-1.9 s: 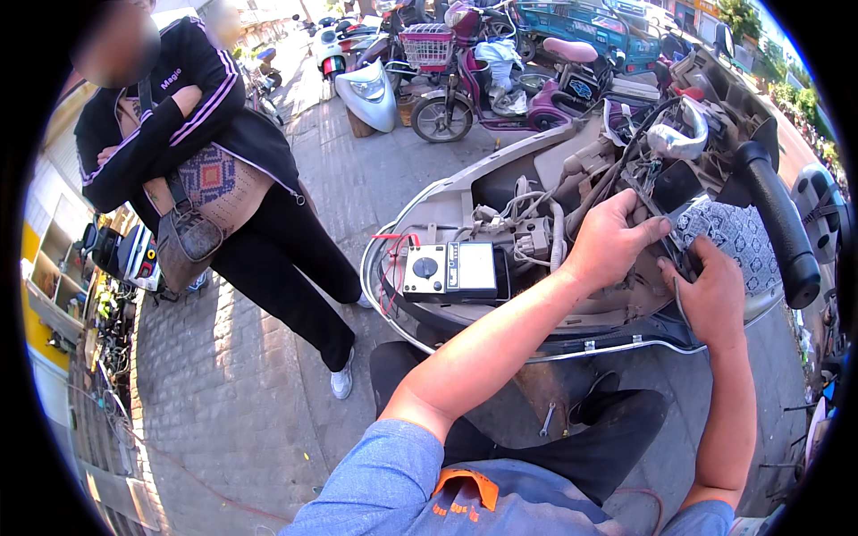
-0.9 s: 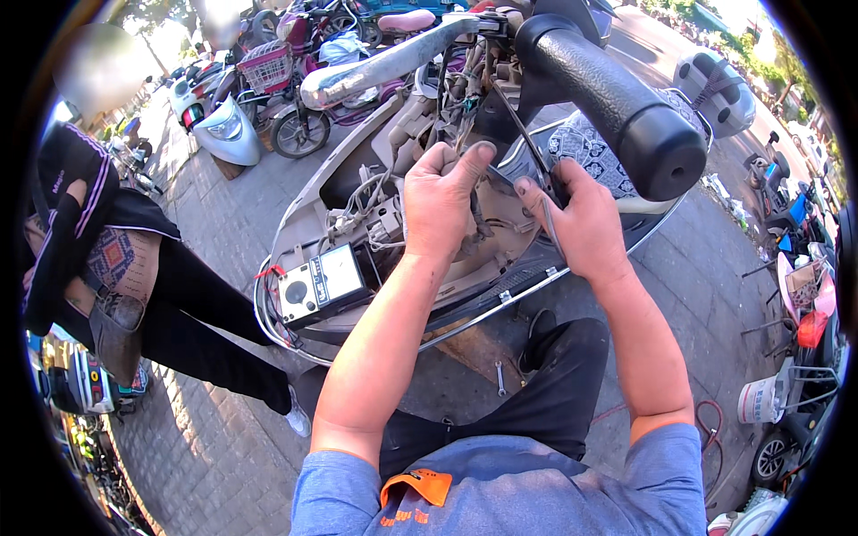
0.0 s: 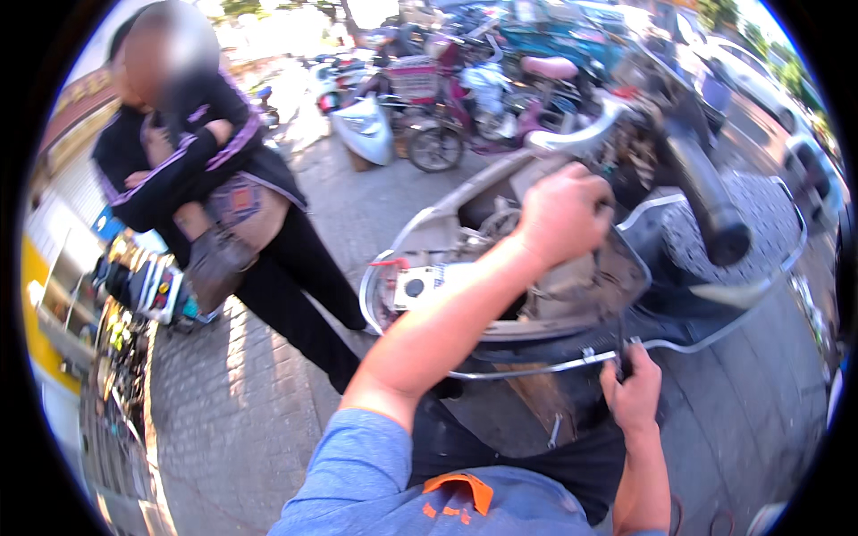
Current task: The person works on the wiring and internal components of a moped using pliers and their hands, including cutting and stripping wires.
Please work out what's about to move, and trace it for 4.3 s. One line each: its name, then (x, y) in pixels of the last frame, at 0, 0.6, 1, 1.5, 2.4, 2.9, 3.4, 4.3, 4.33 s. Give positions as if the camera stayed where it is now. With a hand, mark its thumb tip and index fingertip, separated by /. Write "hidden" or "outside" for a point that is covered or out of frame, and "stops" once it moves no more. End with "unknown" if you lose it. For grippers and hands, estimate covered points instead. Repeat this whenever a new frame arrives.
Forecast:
large metal scissors: (622, 351) (645, 272) (640, 259) (629, 226) (648, 229) (659, 240) (652, 254) (636, 259) (638, 256)
left hand: (604, 211)/(602, 202) (570, 193)/(573, 187) (575, 195)/(576, 193) (567, 197)/(563, 196) (567, 225)/(562, 213) (584, 197)/(575, 184) (600, 191)/(592, 182) (555, 181)/(554, 178) (569, 185)/(563, 179)
right hand: (610, 362)/(621, 366) (637, 298)/(668, 294) (643, 287)/(673, 277) (676, 247)/(675, 234) (670, 250)/(679, 229) (655, 258)/(683, 257) (641, 272)/(666, 274) (629, 286)/(658, 282) (629, 286)/(659, 281)

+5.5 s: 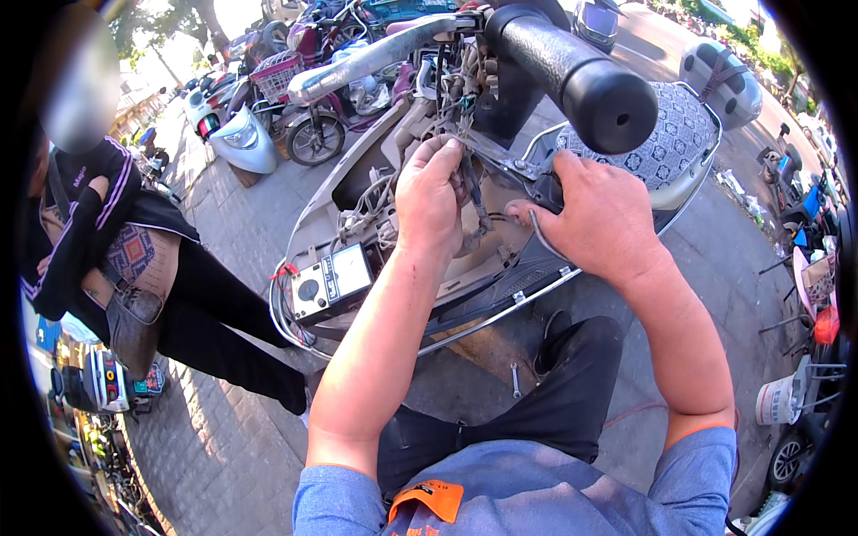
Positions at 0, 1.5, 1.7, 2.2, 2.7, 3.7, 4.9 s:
left hand: (455, 138)/(455, 149) (474, 146)/(476, 141) (468, 145)/(475, 137) (476, 143)/(483, 133) (469, 144)/(476, 141) (472, 147)/(483, 147) (478, 145)/(487, 147)
right hand: (519, 208)/(571, 184) (517, 212)/(559, 193) (511, 204)/(558, 189) (525, 177)/(541, 200) (524, 204)/(560, 201) (520, 197)/(559, 175) (516, 180)/(552, 208)

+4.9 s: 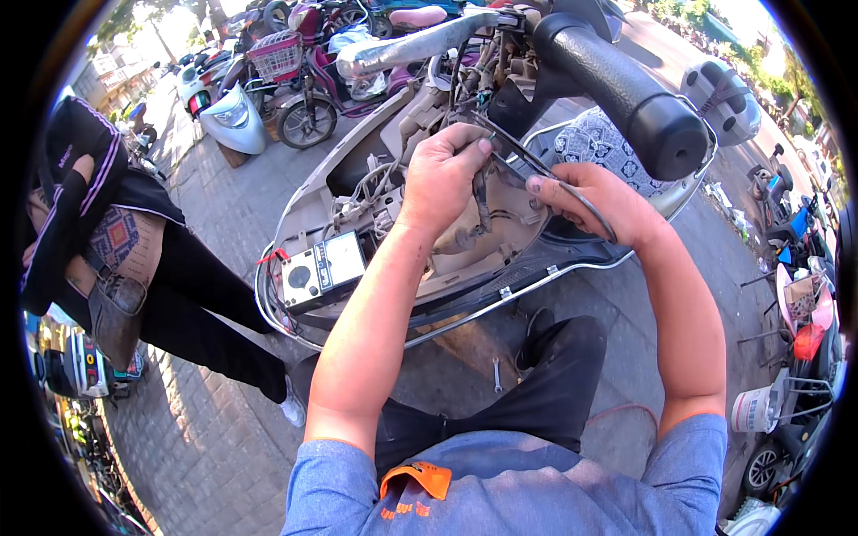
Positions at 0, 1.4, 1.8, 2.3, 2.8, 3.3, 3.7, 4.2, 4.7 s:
large metal scissors: (536, 172) (538, 177) (538, 189) (538, 206) (520, 188) (552, 210) (548, 203) (500, 282) (484, 260)
left hand: (488, 141)/(496, 144) (485, 145)/(490, 139) (487, 144)/(492, 147) (472, 145)/(477, 148) (462, 143)/(469, 145) (471, 142)/(474, 152) (467, 144)/(472, 151) (342, 378)/(369, 370) (165, 366)/(153, 351)
right hand: (527, 180)/(557, 211) (530, 190)/(556, 207) (523, 207)/(556, 211) (515, 216)/(549, 202) (508, 214)/(544, 205) (521, 211)/(551, 209) (534, 208)/(547, 211) (500, 295)/(512, 292) (480, 273)/(488, 277)

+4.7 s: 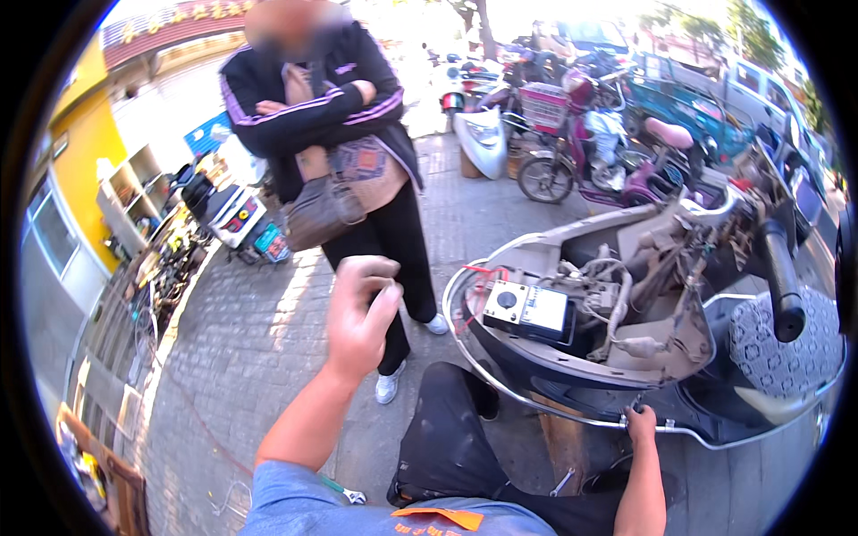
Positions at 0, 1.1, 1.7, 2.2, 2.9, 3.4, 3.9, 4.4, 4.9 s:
large metal scissors: (638, 401) (623, 439) (600, 462) (598, 480) (602, 488) (610, 502) (602, 490) (615, 521) (614, 507)
left hand: (399, 291)/(394, 273) (411, 379)/(410, 321) (414, 372)/(418, 324) (446, 403)/(467, 423) (449, 406)/(452, 419) (400, 328)/(445, 413) (474, 382)/(473, 437) (474, 401)/(468, 444) (488, 410)/(481, 442)
right hand: (628, 409)/(632, 417) (610, 448)/(617, 447) (594, 471)/(602, 468) (595, 489)/(604, 487) (612, 515)/(620, 504) (601, 523)/(626, 526) (603, 527)/(625, 529) outside (601, 522)/(610, 526)

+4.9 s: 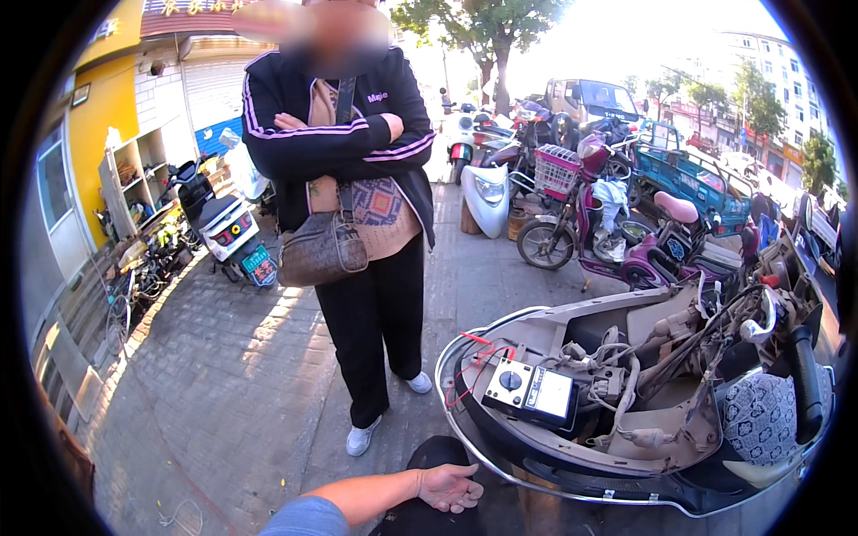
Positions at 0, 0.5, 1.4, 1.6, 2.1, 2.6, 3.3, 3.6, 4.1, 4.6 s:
large metal scissors: outside outside hidden hidden outside outside (153, 405) (131, 364) (136, 326) (102, 294)
left hand: (478, 464)/(470, 496) (481, 471)/(476, 499) (486, 487)/(490, 511) (485, 498)/(488, 517) (393, 518)/(405, 530) outside (187, 517)/(195, 521) (92, 369)/(94, 389) (141, 504)/(144, 506) (103, 405)/(104, 410)
right hand: outside outside outside outside outside outside (141, 408)/(172, 408) (129, 365)/(145, 368) (128, 327)/(143, 329) (96, 295)/(106, 297)

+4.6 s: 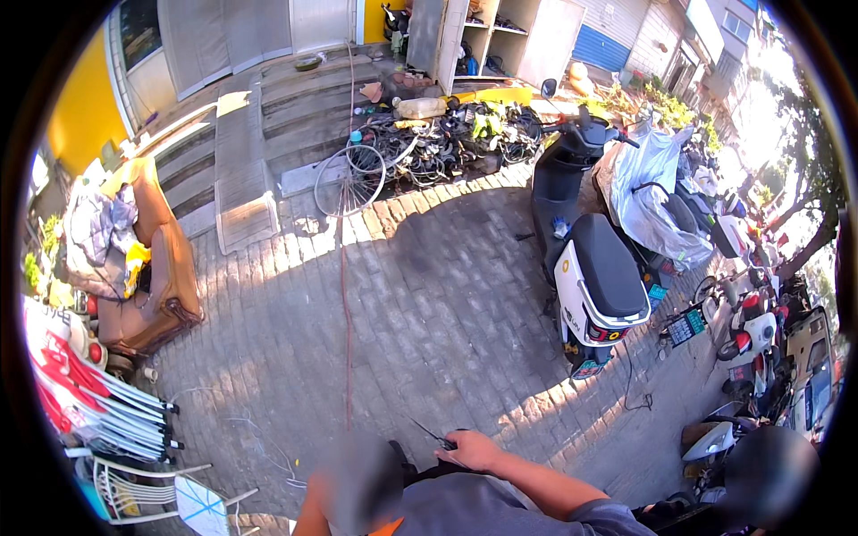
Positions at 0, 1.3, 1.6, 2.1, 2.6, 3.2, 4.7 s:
large metal scissors: (444, 442) (473, 120) (485, 113) (494, 109) (503, 107) (494, 110) (500, 107)
left hand: (334, 472)/(332, 473) (375, 126)/(375, 131) (423, 114)/(423, 118) (439, 59)/(439, 61) (462, 30)/(448, 22) (441, 31)/(432, 24) (436, 37)/(439, 27)
right hand: (436, 453)/(451, 448) (466, 119)/(469, 125) (478, 111)/(478, 115) (488, 107)/(488, 109) (496, 106)/(496, 107) (490, 107)/(499, 111) (497, 107)/(501, 109)

